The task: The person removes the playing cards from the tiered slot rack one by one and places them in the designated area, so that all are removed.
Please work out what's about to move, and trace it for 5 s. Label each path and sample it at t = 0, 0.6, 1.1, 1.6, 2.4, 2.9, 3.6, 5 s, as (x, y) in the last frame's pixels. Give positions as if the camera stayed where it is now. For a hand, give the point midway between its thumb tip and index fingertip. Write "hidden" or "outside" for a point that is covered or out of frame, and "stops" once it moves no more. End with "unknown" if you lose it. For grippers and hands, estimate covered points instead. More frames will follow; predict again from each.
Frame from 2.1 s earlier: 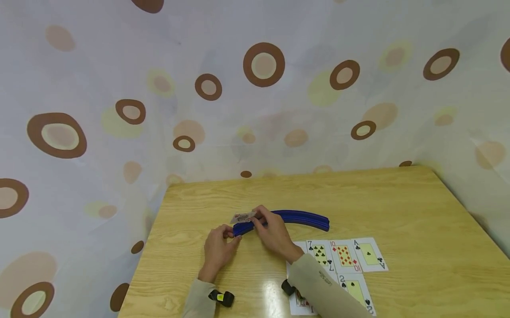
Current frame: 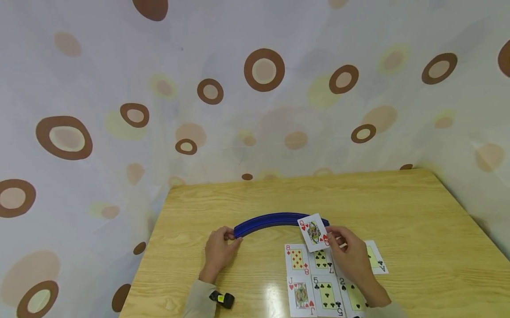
queen of hearts playing card: hidden (333, 250) (343, 254) (360, 266) (374, 286) (384, 290) (384, 294) (384, 295)

